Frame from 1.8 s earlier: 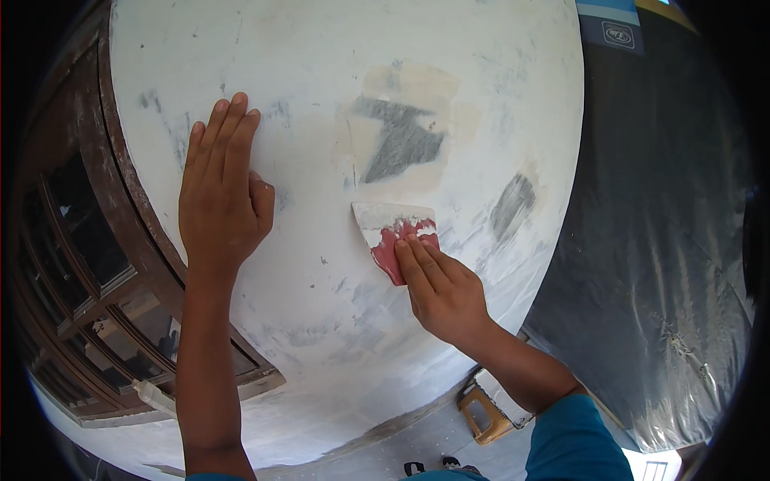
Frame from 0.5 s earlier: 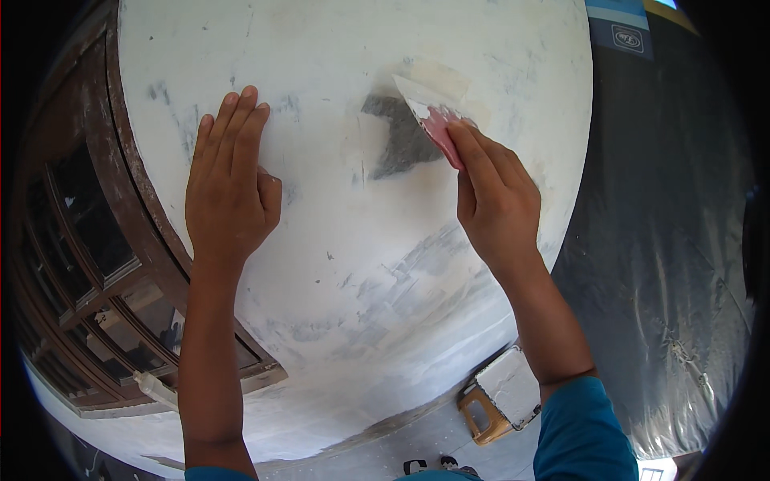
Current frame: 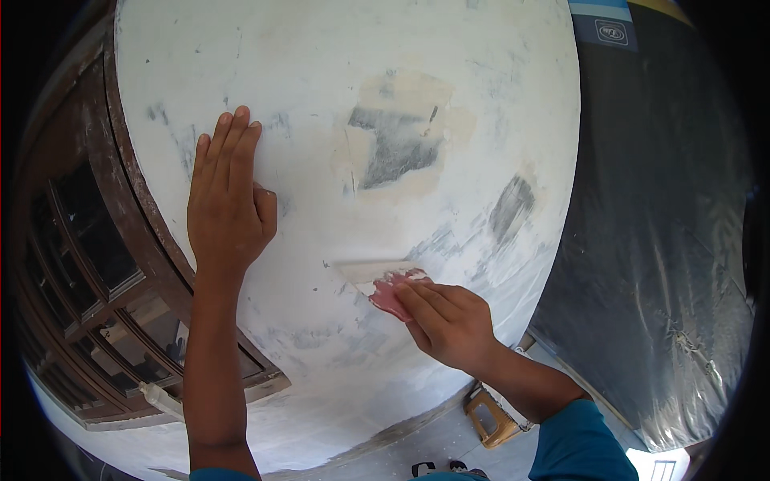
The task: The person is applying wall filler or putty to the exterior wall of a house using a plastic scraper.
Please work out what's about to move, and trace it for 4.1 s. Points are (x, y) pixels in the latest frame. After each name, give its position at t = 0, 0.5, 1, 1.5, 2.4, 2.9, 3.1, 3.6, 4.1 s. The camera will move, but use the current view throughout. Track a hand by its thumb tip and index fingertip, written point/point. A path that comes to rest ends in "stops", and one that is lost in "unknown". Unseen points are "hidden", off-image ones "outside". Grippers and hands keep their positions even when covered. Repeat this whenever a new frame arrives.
red plastic scraper: (386, 286) (475, 261) (548, 405) (517, 406) (503, 415) (510, 409) (516, 403) (521, 400) (534, 388)
left hand: (239, 184)/(256, 122) (240, 194)/(258, 133) (432, 397)/(433, 375) (464, 434)/(459, 440) (491, 421)/(484, 422) (491, 422)/(486, 426) (488, 421)/(484, 425) (482, 418)/(479, 422) (480, 418)/(475, 419)
right hand: (413, 310)/(403, 285) (497, 277)/(491, 263) (556, 410)/(554, 406) (525, 404)/(526, 404) (508, 411)/(508, 410) (518, 408)/(515, 402) (523, 402)/(521, 397) (528, 402)/(527, 397) (538, 392)/(538, 386)

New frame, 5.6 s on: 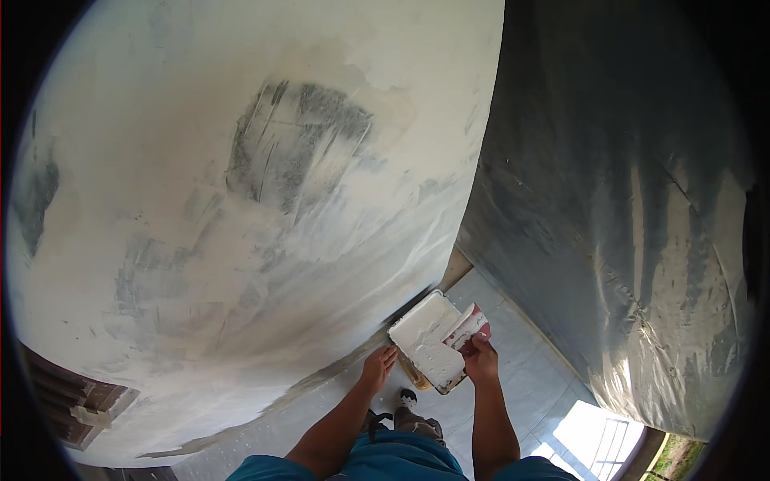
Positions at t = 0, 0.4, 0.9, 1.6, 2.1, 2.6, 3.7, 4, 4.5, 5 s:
red plastic scraper: (467, 328) (467, 316) (401, 231) (272, 234) (312, 152) (354, 126) (304, 231) (313, 132) (378, 120) (330, 183)
left hand: (386, 350)/(387, 344) (375, 340)/(383, 336) (276, 334)/(271, 303) (200, 316)/(184, 281) (198, 312)/(182, 278) (196, 311)/(171, 278) (194, 309)/(172, 279) (201, 310)/(178, 279) (195, 310)/(173, 279) (194, 312)/(179, 283)
right hand: (473, 339)/(472, 325) (475, 325)/(471, 317) (423, 245)/(418, 230) (277, 277)/(268, 254) (312, 205)/(301, 174) (378, 179)/(372, 137) (334, 267)/(319, 237) (305, 188)/(299, 152) (394, 179)/(391, 126) (354, 240)/(339, 197)

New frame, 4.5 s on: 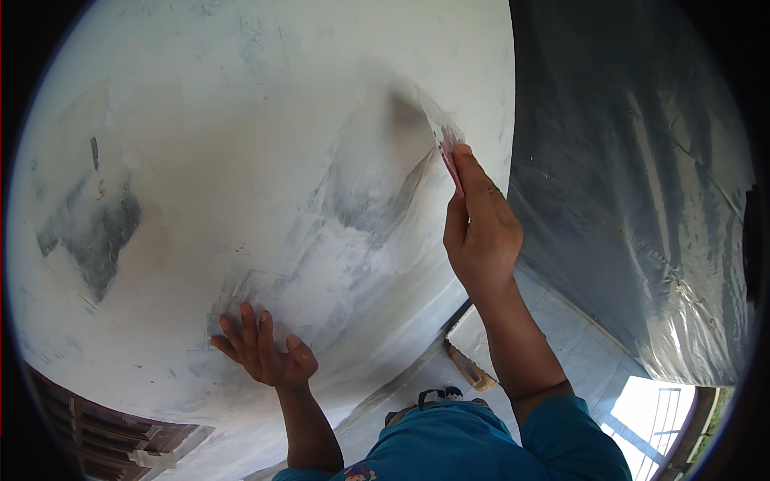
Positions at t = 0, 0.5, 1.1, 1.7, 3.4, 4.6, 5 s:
red plastic scraper: (445, 144) (411, 203) (461, 159) (446, 85) (422, 175) (428, 202) (453, 202)
left hand: (286, 337)/(261, 311) (284, 339)/(265, 315) (287, 339)/(264, 314) (289, 337)/(268, 311) (287, 345)/(271, 319) (284, 373)/(280, 353) (282, 372)/(278, 351)
right hand: (464, 192)/(459, 149) (436, 248)/(425, 213) (475, 208)/(476, 170) (472, 137)/(464, 101) (447, 219)/(440, 182) (440, 254)/(437, 230) (464, 243)/(461, 222)

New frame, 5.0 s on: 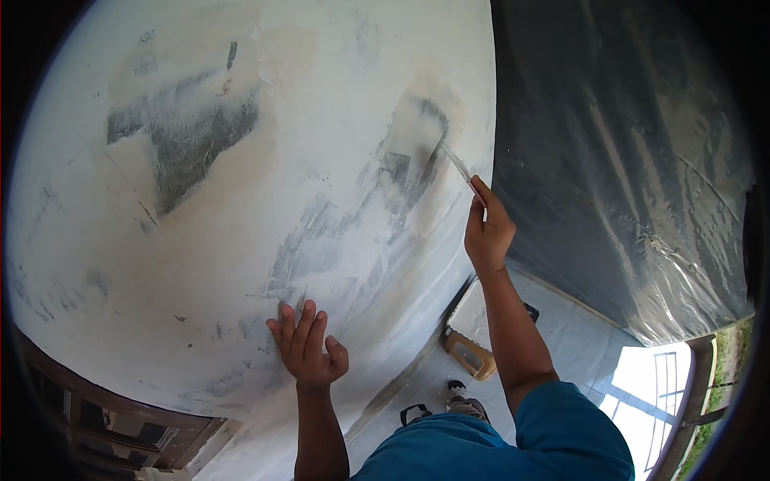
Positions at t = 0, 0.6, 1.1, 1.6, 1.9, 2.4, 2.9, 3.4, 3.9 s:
red plastic scraper: (463, 171) (418, 326) (496, 347) (501, 344) (494, 340) (487, 349) (487, 340) (491, 334) (482, 345)
left hand: (323, 339)/(320, 315) (355, 353)/(354, 330) (428, 371)/(424, 360) (463, 394)/(462, 397) (469, 366)/(469, 371) (477, 359)/(474, 360) stops
right hand: (475, 203)/(471, 185) (434, 342)/(430, 327) (502, 351)/(502, 344) (505, 342)/(505, 338) (502, 335)/(503, 330) (493, 342)/(493, 339) (493, 336)/(493, 332) (497, 330)/(497, 326) (488, 336)/(488, 332)

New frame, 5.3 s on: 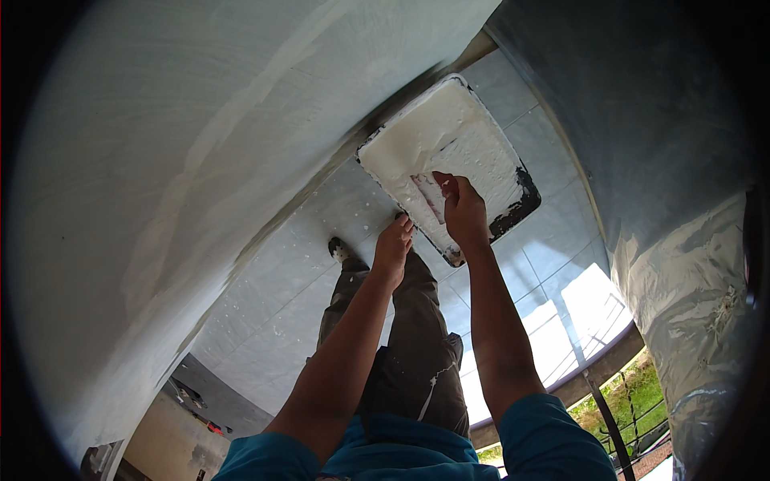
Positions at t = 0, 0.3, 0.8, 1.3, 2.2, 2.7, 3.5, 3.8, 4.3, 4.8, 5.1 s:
red plastic scraper: (431, 195) (427, 203) (428, 203) (428, 203) (422, 210) (426, 208) (426, 191) (426, 188) (424, 196) (426, 196) (432, 200)
right hand: (452, 193)/(449, 185) (448, 198)/(442, 187) (446, 200)/(441, 191) (448, 197)/(444, 188) (444, 201)/(437, 191) (443, 201)/(436, 191) (441, 181)/(436, 172) (441, 179)/(435, 173) (440, 185)/(434, 178) (444, 190)/(438, 181) (445, 199)/(441, 186)

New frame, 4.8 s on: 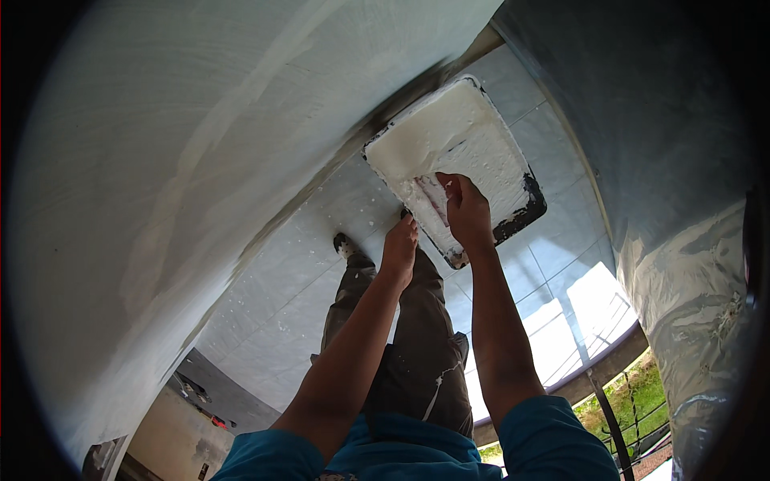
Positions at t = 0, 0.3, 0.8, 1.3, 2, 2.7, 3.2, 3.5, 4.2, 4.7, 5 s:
right hand: (452, 190)/(445, 181) (453, 199)/(449, 186) (452, 189)/(447, 176) (451, 189)/(446, 178) (443, 177)/(439, 169) (450, 194)/(445, 184) (439, 188)/(438, 171) (442, 195)/(443, 175) (450, 199)/(451, 181) (456, 207)/(458, 183) (452, 201)/(453, 180)

